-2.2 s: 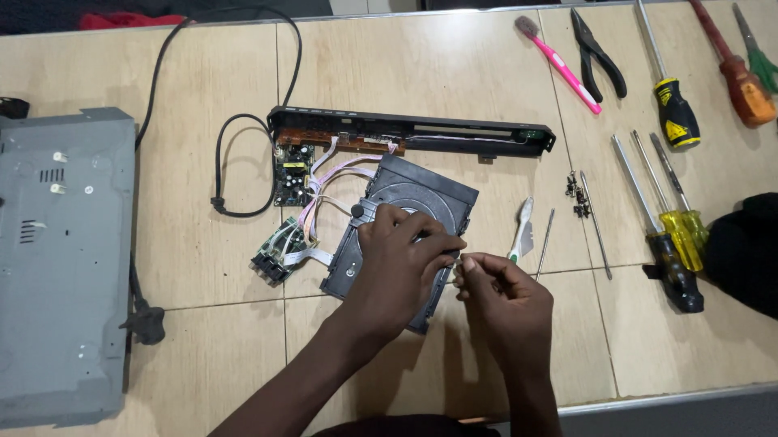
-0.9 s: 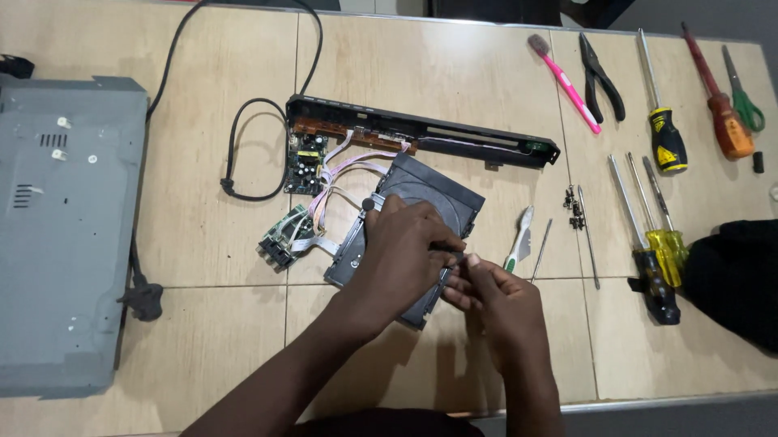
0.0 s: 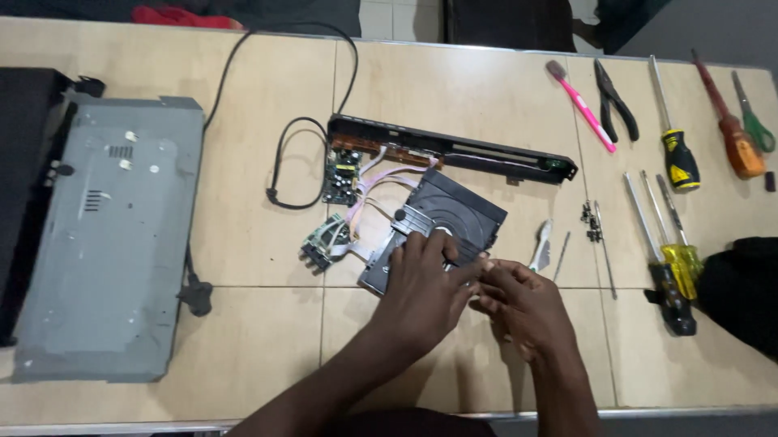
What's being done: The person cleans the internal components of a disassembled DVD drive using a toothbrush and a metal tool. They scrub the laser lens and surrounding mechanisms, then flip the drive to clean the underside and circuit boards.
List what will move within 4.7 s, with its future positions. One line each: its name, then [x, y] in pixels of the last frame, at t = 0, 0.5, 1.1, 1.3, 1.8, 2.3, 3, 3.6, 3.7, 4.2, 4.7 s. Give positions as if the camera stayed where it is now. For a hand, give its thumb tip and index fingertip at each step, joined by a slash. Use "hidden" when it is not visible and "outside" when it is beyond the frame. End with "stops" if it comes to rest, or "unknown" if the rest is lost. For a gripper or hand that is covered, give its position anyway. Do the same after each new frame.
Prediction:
left hand: [472, 291]/[479, 272] [462, 283]/[486, 260] [470, 281]/[482, 255] [466, 278]/[479, 256] [472, 275]/[480, 256] [462, 280]/[476, 259] [467, 288]/[479, 259] [458, 291]/[478, 261] [459, 303]/[474, 263] [458, 292]/[474, 265] [459, 286]/[475, 266]
right hand: [481, 269]/[482, 266] [488, 267]/[481, 274] [489, 266]/[483, 270] [496, 267]/[479, 276] [492, 269]/[482, 276] [484, 274]/[482, 293] stops

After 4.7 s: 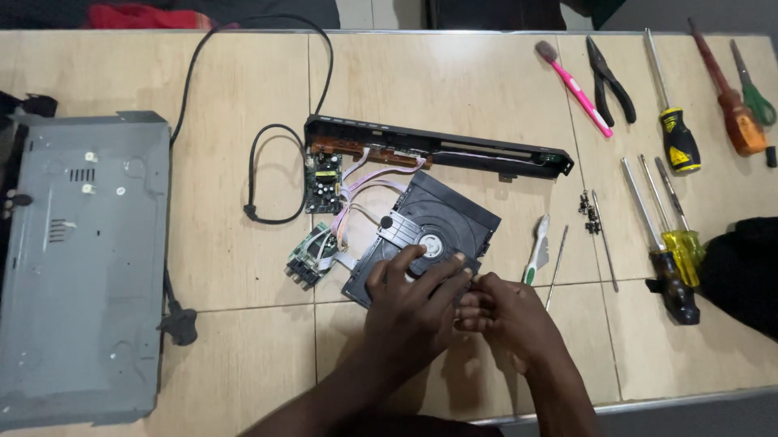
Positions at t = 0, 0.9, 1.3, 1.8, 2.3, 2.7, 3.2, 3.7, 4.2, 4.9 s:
right hand: [475, 276]/[471, 295] [476, 271]/[475, 288] [474, 271]/[485, 285] [475, 270]/[468, 290] [482, 273]/[462, 285] [474, 272]/[464, 283] [471, 265]/[464, 285] [478, 275]/[464, 287] [475, 272]/[471, 294] [469, 275]/[457, 288]

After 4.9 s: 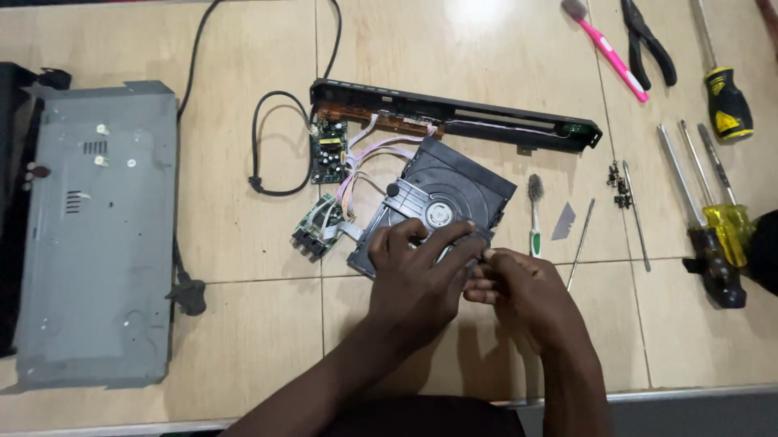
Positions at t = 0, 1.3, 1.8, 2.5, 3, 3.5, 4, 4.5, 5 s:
left hand: [461, 260]/[479, 249] [383, 182]/[380, 191] [370, 182]/[384, 190] [387, 193]/[385, 193] [393, 196]/[389, 194] [390, 200]/[379, 177] [484, 275]/[483, 237] [468, 277]/[488, 236] [402, 283]/[397, 257]
right hand: [483, 250]/[470, 265] [485, 250]/[477, 273] [486, 249]/[481, 269] [481, 249]/[474, 264] [479, 238]/[470, 258] [481, 240]/[468, 261] [493, 239]/[476, 262] [490, 240]/[474, 260] [501, 246]/[480, 261]

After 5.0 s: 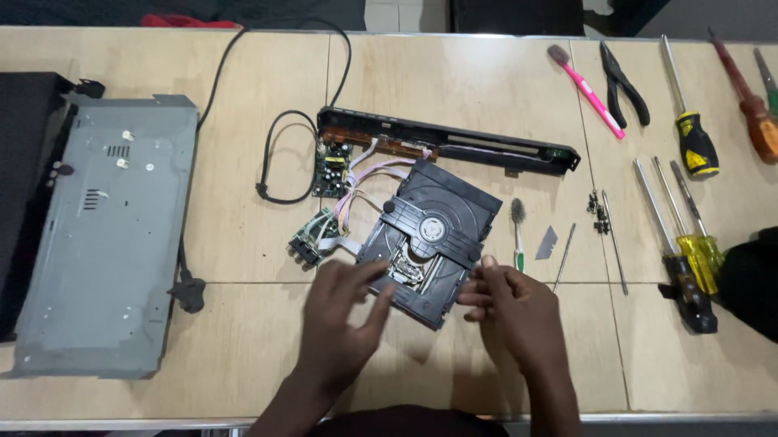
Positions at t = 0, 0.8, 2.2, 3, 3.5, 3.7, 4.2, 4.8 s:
black DVD drive mechanism: [427, 242] [432, 248] [480, 187] [450, 156] [417, 212] [390, 231] [387, 279] [393, 284]
green circuit board with AV jacks: [315, 237] [312, 236] [371, 264] [430, 230] [444, 196] [450, 183] stops
left hand: [392, 288]/[388, 263] [317, 264]/[303, 232] [384, 303]/[361, 239] [436, 254]/[448, 222] [367, 253]/[378, 250] [362, 260]/[379, 246] [301, 230]/[369, 249] [313, 276]/[316, 264]
right hand: [486, 260]/[467, 275] [471, 243]/[497, 228] [502, 150]/[500, 161] [429, 130]/[420, 127] [394, 222]/[376, 173] [396, 270]/[371, 202] [384, 335]/[370, 296] [380, 327]/[382, 307]

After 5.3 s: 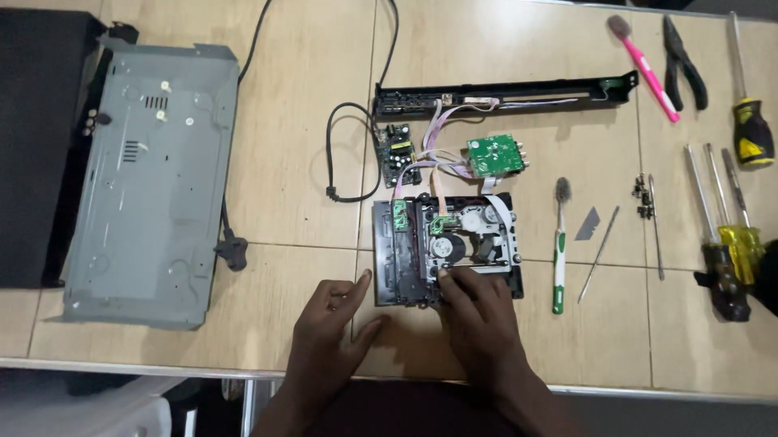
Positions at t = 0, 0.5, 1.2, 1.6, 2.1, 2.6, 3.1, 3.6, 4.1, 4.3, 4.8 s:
left hand: [382, 319]/[367, 272] [369, 304]/[372, 270] [335, 305]/[327, 360] [328, 299]/[326, 353] [330, 305]/[327, 360] [337, 303]/[328, 356] [348, 302]/[337, 352] [343, 313]/[324, 370] [312, 354]/[322, 364] [331, 348]/[335, 349] [329, 329]/[330, 369]
right hand: [445, 297]/[443, 276] [447, 294]/[444, 271] [533, 347]/[551, 377] [552, 322]/[540, 363] [541, 340]/[537, 326] [531, 364]/[520, 343] [539, 344]/[537, 335] [536, 358]/[533, 341] [534, 345]/[538, 332] [544, 351]/[542, 336] [564, 328]/[559, 382]

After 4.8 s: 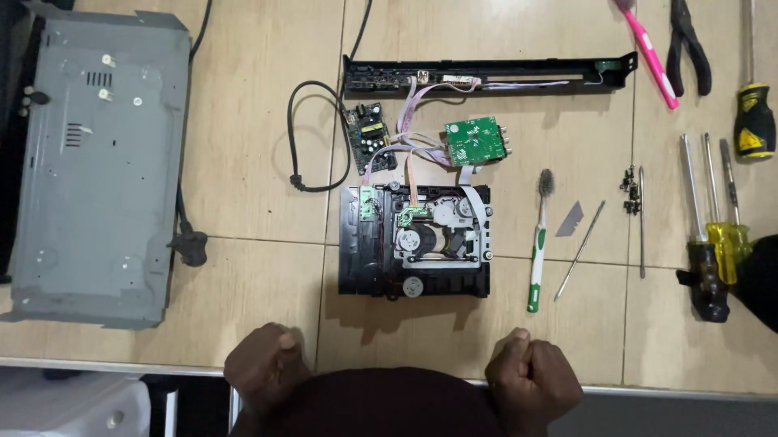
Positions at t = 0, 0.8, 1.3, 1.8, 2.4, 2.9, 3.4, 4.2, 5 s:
thin metal tool: [580, 250] [580, 250] [580, 250] [580, 250] [580, 250] [580, 250] [580, 250] [581, 248] [506, 220]
left hand: [282, 330]/[286, 368] [286, 332]/[296, 347] [279, 326]/[285, 367] [284, 320]/[291, 349] [293, 322]/[302, 348] [336, 293]/[324, 303] [404, 246]/[403, 238] [421, 254]/[407, 233] [422, 251]/[403, 235]
right hand: [532, 327]/[523, 382] [533, 329]/[522, 380] [510, 333]/[515, 334] [528, 317]/[520, 373] [535, 323]/[527, 381] [495, 317]/[505, 318] [413, 251]/[420, 235] [582, 256]/[581, 267] [502, 245]/[491, 220]

